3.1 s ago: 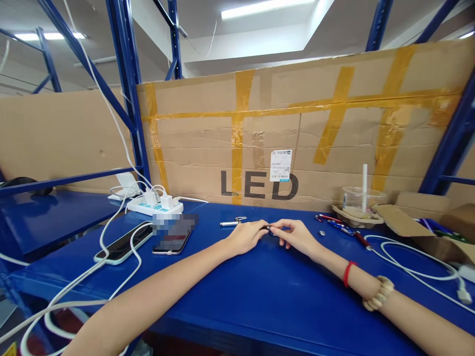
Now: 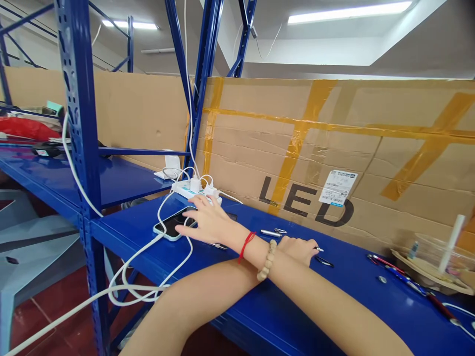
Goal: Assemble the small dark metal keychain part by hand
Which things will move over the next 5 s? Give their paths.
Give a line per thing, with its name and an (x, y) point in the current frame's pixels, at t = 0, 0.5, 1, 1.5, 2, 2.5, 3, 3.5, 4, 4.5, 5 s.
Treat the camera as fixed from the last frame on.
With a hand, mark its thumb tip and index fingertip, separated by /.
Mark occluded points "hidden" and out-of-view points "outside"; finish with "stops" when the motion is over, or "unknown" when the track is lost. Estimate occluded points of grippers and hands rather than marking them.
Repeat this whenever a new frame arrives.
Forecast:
small dark metal keychain: (318, 250) (319, 251) (319, 251) (319, 251) (324, 254) (330, 255) (329, 257) (327, 254) stops
right hand: (175, 230)/(184, 218) (235, 226)/(230, 212) (272, 229)/(265, 228) (321, 246)/(315, 248) (333, 253)/(326, 255) (338, 258)/(330, 256) (336, 260)/(335, 264) (335, 256)/(338, 265) (337, 254)/(336, 262) (331, 255)/(328, 260) (333, 251)/(326, 259)

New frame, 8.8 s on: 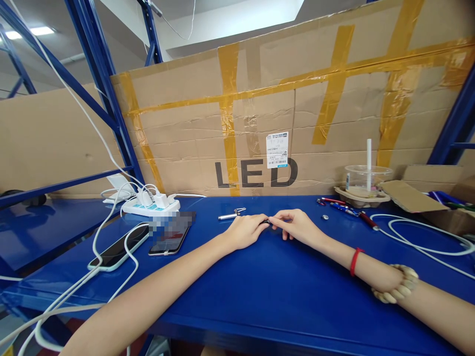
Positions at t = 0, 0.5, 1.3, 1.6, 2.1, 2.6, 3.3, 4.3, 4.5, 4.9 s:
left hand: (269, 224)/(269, 226) (269, 224)/(269, 224) (269, 222)/(277, 217) (269, 223)/(278, 217) (268, 222)/(273, 220) (266, 218)/(269, 222) (268, 226)/(272, 226) (270, 222)/(268, 225) (271, 222)/(269, 224) (270, 223)/(280, 216)
right hand: (268, 220)/(271, 227) (269, 218)/(275, 226) (271, 214)/(279, 228) (270, 214)/(277, 227) (271, 214)/(275, 227) (272, 220)/(268, 213) (278, 219)/(279, 228) (272, 222)/(275, 223) stops

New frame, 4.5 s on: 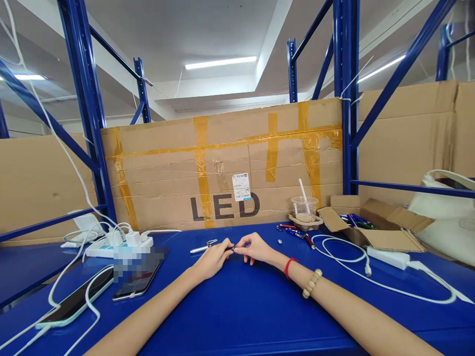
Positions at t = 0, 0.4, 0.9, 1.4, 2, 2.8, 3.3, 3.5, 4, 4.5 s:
left hand: (232, 250)/(232, 252) (232, 251)/(240, 244) (231, 250)/(234, 253) (231, 249)/(232, 252) (232, 252)/(237, 251) (231, 252)/(236, 254) (230, 252)/(235, 252) stops

